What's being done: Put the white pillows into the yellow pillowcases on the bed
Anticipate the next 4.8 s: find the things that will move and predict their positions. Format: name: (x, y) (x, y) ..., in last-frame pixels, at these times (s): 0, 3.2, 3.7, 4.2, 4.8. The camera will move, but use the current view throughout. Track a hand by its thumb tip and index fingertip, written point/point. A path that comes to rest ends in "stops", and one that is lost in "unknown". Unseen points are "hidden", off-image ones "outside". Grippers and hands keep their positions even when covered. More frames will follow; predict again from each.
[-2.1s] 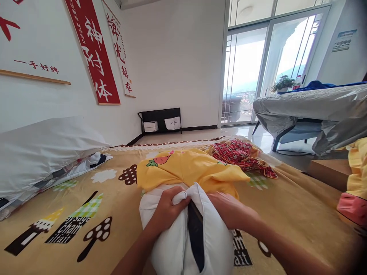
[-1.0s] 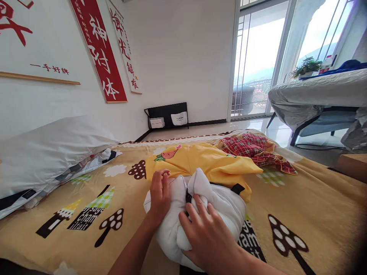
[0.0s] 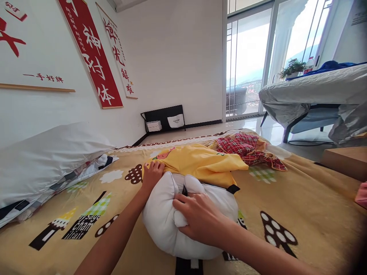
white pillow with dark blue label: (189, 215) hidden (228, 209) (217, 195) (221, 194)
yellow pillowcase with carrot print: (200, 163) (196, 164) (196, 161) (192, 157) (192, 158)
left hand: (161, 169)/(163, 170) (159, 198)/(162, 192) (162, 184)/(161, 188) (158, 189)/(157, 194) (167, 194)/(168, 187)

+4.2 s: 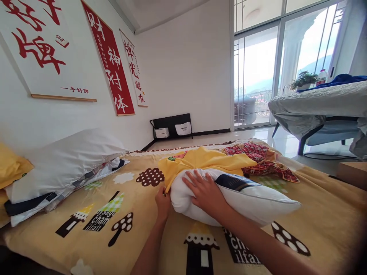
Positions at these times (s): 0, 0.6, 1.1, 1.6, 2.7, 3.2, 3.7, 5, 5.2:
white pillow with dark blue label: (227, 198) (230, 198) (232, 208) (214, 212) hidden (187, 216) (168, 204) (163, 210) (157, 208)
yellow pillowcase with carrot print: (202, 163) (202, 163) (197, 170) (196, 167) (185, 175) (175, 173) (161, 163) (141, 177) (142, 168)
left hand: (169, 190)/(169, 195) (179, 195)/(180, 188) (174, 206)/(177, 207) (188, 193)/(193, 194) (195, 197)/(198, 193) (173, 196)/(173, 201) (157, 188)/(156, 189) (126, 228)/(128, 238) (117, 212)/(116, 222)
right hand: (191, 196)/(183, 180) (196, 204)/(188, 192) (254, 230)/(239, 216) (242, 206)/(244, 216) unknown

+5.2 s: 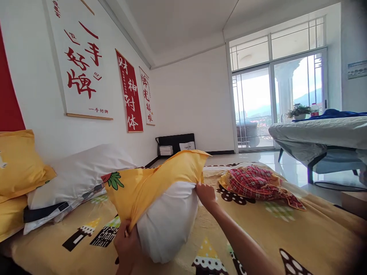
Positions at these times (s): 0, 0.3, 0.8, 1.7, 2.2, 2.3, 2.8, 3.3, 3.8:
white pillow with dark blue label: (167, 222) (172, 204) (175, 218) (176, 215) (177, 211) (181, 209) (181, 194) (189, 204) (181, 207)
yellow pillowcase with carrot print: (155, 182) (218, 232) (232, 241) (227, 242) (221, 241) (221, 246) (219, 222) (230, 231) (213, 232)
left hand: (133, 220)/(132, 230) (145, 188)/(141, 192) (156, 198)/(150, 200) (149, 225)/(146, 226) (156, 219)/(154, 218) (152, 221)/(153, 221) (148, 189)/(145, 194) (152, 191)/(149, 198) (153, 225)/(159, 217)
right hand: (200, 185)/(199, 188) (206, 173)/(207, 176) (177, 238)/(170, 223) unknown

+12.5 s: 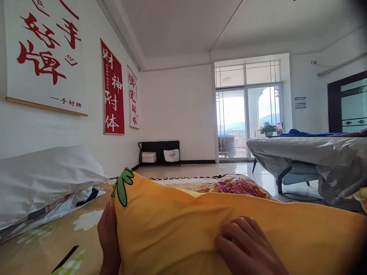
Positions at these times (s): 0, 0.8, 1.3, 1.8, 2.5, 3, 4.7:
white pillow with dark blue label: hidden hidden hidden hidden (182, 219) (192, 231) (239, 257)
yellow pillowcase with carrot print: (212, 233) (228, 239) (228, 242) (226, 241) (213, 220) (210, 217) (218, 218)
right hand: (225, 243)/(220, 252) (194, 262)/(197, 265) outside (187, 270)/outside (193, 232)/(190, 228) outside/(196, 267) (180, 238)/(172, 228)

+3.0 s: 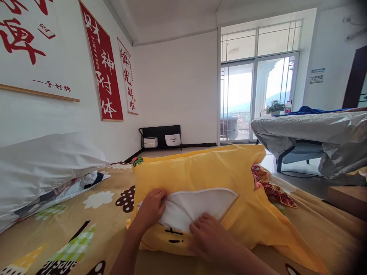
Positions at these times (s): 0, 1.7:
white pillow with dark blue label: (192, 208) (237, 229)
yellow pillowcase with carrot print: (209, 195) (218, 196)
left hand: (163, 202)/(167, 203) (168, 226)/(161, 244)
right hand: (190, 245)/(195, 237) (180, 214)/(173, 205)

